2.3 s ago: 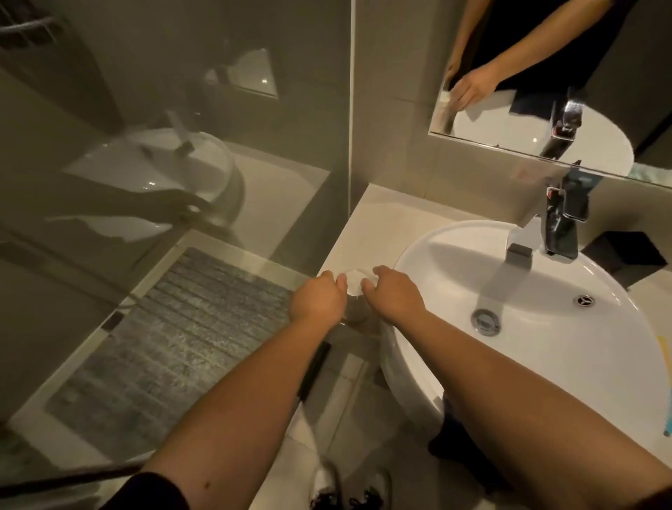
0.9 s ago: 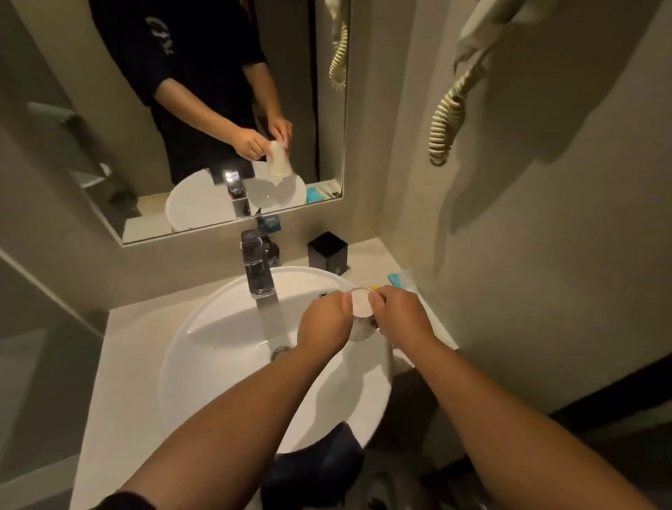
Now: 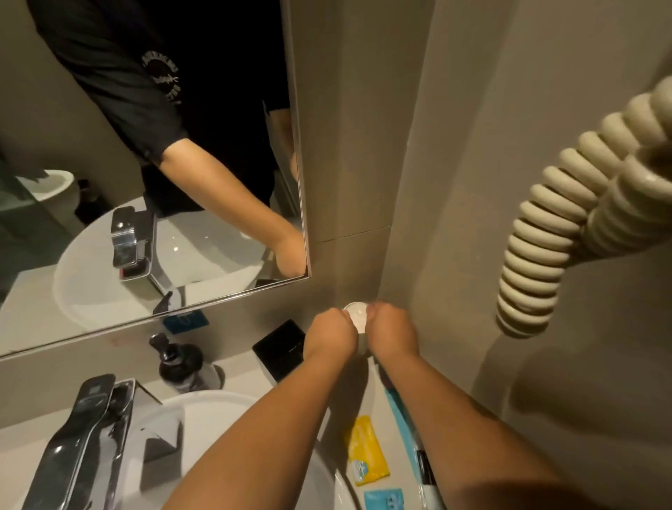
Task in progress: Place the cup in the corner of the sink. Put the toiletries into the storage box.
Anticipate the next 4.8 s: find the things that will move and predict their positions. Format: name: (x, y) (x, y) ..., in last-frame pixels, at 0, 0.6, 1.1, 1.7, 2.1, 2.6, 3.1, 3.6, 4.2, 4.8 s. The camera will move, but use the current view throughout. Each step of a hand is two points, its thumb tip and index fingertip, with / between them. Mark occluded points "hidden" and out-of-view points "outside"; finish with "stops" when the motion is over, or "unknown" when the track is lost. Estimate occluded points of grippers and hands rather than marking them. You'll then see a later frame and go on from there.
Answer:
small blue sachet: (384, 499) (384, 499) (384, 499) (369, 456) (354, 444) (278, 335) (274, 342) (275, 355) (275, 355) (258, 361)
small yellow sachet: (365, 450) (365, 450) (365, 450) (365, 450) (371, 425) (274, 308) hidden hidden (262, 340) (254, 346)
left hand: (341, 317)/(342, 326) (341, 312)/(339, 328) (278, 391)/(298, 343) (286, 447)/(275, 406) (288, 448)/(276, 397) (259, 314)/(266, 316) (256, 323)/(255, 325) (258, 338)/(255, 340) (258, 337)/(244, 331) (264, 416)/(243, 380)
right hand: (376, 310)/(372, 314) (371, 302)/(372, 312) (396, 444)/(399, 466) (362, 445)/(383, 452) (346, 432)/(358, 418) (271, 318)/(268, 311) (275, 311)/(269, 316) (278, 332)/(280, 328) (277, 327)/(283, 320) (413, 457)/(419, 442)

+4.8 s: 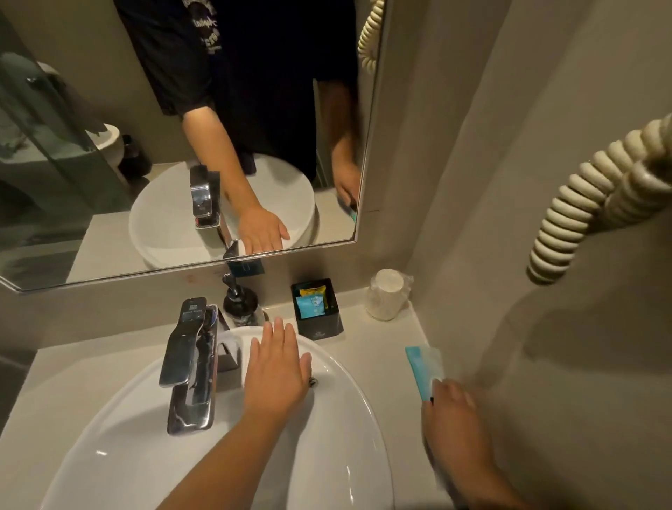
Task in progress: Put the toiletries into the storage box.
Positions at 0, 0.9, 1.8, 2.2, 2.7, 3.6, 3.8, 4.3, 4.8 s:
clear toiletry packet with black label: (436, 384) (406, 327) (313, 291) (313, 291) (313, 291) hidden hidden hidden hidden
long teal toothbrush packet: (421, 379) (421, 379) (423, 394) (423, 398) (377, 348) (311, 280) (310, 281) (304, 281) (304, 281)
left hand: (305, 351)/(288, 322) (303, 349)/(287, 319) (304, 352)/(288, 321) (303, 352)/(288, 323) (317, 319)/(323, 317) (300, 288)/(303, 289) (297, 290)/(301, 293) (309, 340)/(298, 330) outside/(243, 509)
right hand: (427, 397)/(431, 388) (405, 323)/(404, 327) (344, 291)/(351, 284) (439, 458)/(444, 429) (379, 340)/(386, 358) (317, 290)/(319, 297) (317, 291)/(319, 297) (329, 323)/(332, 305) outside/(281, 462)

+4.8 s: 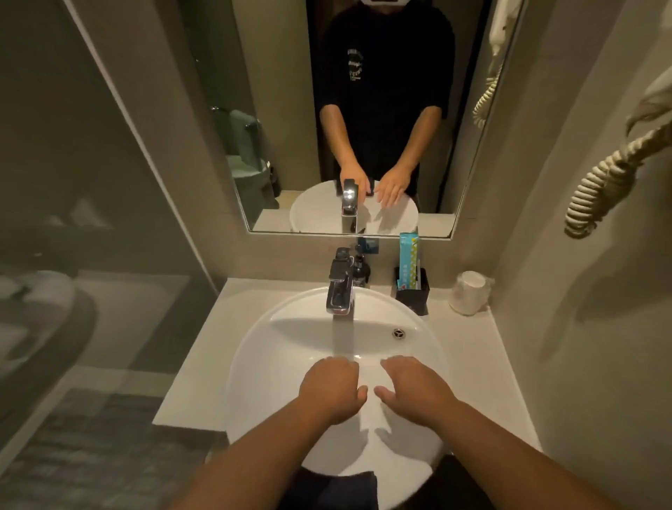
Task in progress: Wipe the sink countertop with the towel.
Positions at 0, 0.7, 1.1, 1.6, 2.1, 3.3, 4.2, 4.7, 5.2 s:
dark navy towel: (331, 491) (331, 491) (339, 499) outside outside (194, 301) (235, 326) (204, 401) (214, 431)
left hand: (366, 385)/(352, 376) outside/(300, 477) outside/(315, 498) outside outside (188, 294)/(189, 288) (210, 329)/(228, 312) (188, 409)/(203, 374) (201, 437)/(214, 400)
right hand: (373, 386)/(379, 358) outside/(338, 471) outside/(333, 501) outside outside (279, 321)/(295, 305) stops

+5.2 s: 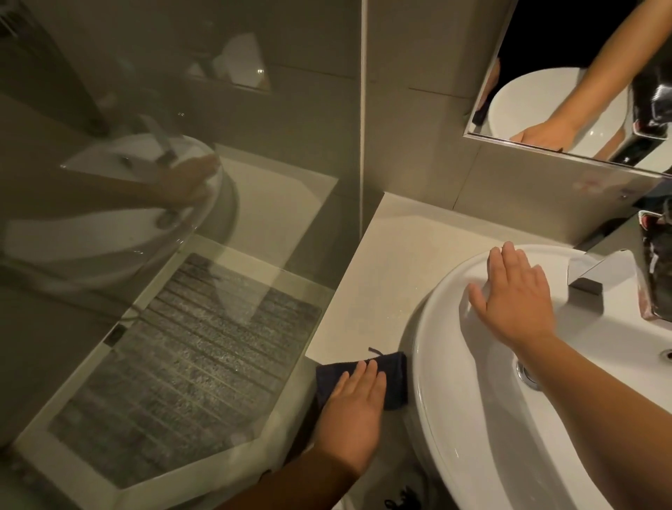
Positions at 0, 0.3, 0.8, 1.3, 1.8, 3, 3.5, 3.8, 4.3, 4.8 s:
dark navy towel: (363, 382) (378, 428) (372, 237) (422, 230) (387, 308) (385, 462) (407, 385) (589, 457) outside outside
left hand: (364, 398)/(379, 358) (383, 423)/(398, 416) (370, 237)/(378, 220) (415, 240)/(439, 227) (384, 321)/(410, 307) (376, 451)/(399, 440) (403, 369)/(431, 353) (523, 442)/(628, 438) outside outside
right hand: (475, 286)/(498, 256) (475, 285)/(498, 256) (476, 285)/(498, 258) (472, 289)/(495, 258) (473, 289)/(496, 255) (469, 290)/(497, 253) (506, 283)/(466, 306) (613, 383)/(525, 384) outside outside

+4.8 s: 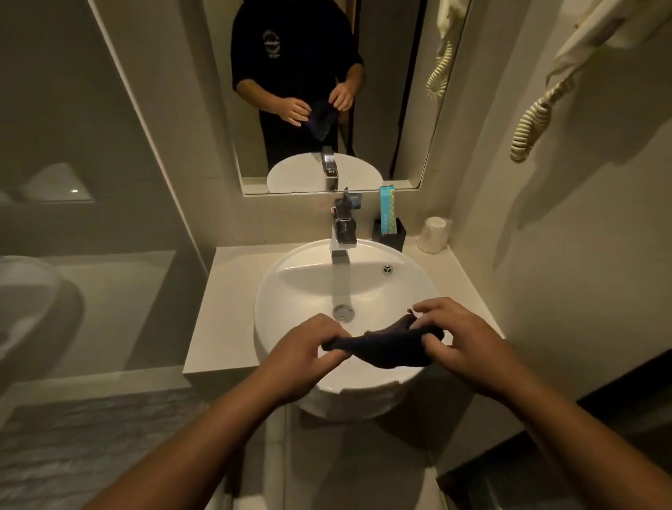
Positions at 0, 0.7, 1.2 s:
dark navy towel: (386, 346) (367, 383) (366, 382)
left hand: (349, 348)/(353, 348) (344, 364)/(340, 354) (335, 355)/(329, 346)
right hand: (422, 338)/(408, 335) (393, 357)/(386, 346) (390, 346)/(388, 341)

